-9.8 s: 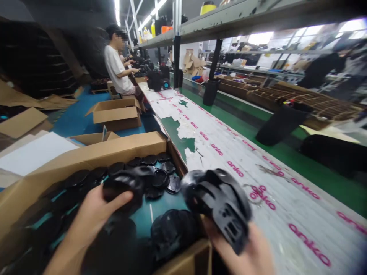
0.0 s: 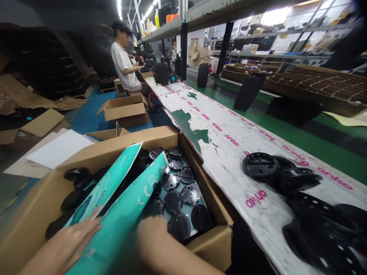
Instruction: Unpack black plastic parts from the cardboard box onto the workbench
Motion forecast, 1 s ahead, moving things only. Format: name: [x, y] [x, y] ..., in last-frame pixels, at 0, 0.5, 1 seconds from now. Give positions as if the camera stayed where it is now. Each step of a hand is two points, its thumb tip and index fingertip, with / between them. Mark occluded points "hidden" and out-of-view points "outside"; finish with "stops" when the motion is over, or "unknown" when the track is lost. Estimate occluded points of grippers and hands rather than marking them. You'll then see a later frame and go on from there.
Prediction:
teal cardboard divider sheet: hidden [109, 209] [91, 213]

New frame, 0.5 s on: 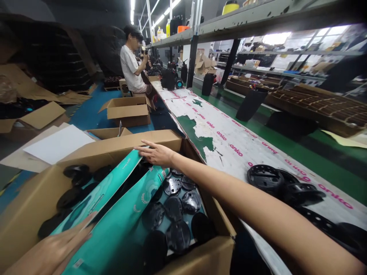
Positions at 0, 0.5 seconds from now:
teal cardboard divider sheet: [112, 210] [94, 214]
right hand: [151, 166]/[146, 163] [157, 194]/[158, 189]

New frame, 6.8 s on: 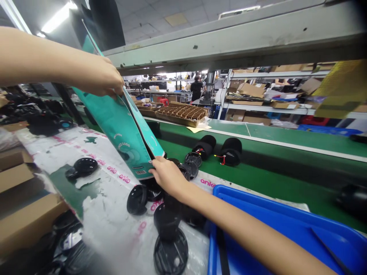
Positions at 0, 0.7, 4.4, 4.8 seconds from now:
teal cardboard divider sheet: [119, 126] [81, 129] hidden hidden
batch of black plastic covers: [158, 195] [137, 182] [126, 183] [126, 183]
right hand: [151, 171]/[152, 169] [138, 163]/[143, 159] [150, 162]/[154, 165] [135, 190]/[139, 185]

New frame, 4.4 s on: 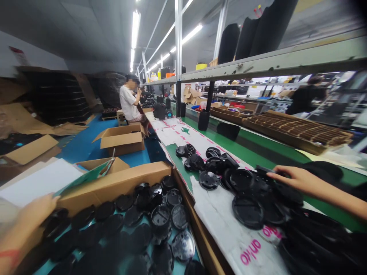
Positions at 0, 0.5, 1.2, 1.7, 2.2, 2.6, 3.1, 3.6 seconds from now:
round black plastic covers: hidden hidden hidden hidden [147, 193] [150, 208] [143, 220] [207, 200]
round black plastic covers: hidden hidden hidden hidden [161, 218] [160, 225] [154, 231] [269, 214]
right hand: [266, 174]/[270, 179] [278, 203]/[276, 198] [284, 195]/[282, 188] [275, 218]/[265, 198] [164, 229]/[171, 206] [155, 243]/[163, 205] [146, 231]/[150, 230] [280, 219]/[267, 213]

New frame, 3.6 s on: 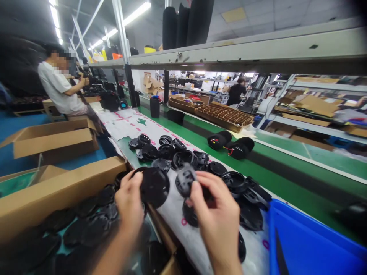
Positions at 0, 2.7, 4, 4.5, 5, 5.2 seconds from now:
round black plastic covers: hidden [191, 155] [212, 182] stops
handful of black plastic covers: hidden [260, 212] [251, 213] stops
bunch of black plastic covers: hidden hidden [105, 264] [100, 271] [97, 273] [99, 271]
left hand: [145, 170]/[149, 170] [184, 154]/[179, 155] [97, 256]/[86, 242] [93, 262]/[83, 249] [85, 266]/[81, 250] [86, 267]/[80, 254]
right hand: [192, 185]/[187, 183] [245, 227]/[243, 209] [115, 265]/[134, 232] outside/[131, 228] [115, 250]/[125, 247] [122, 240]/[130, 242]

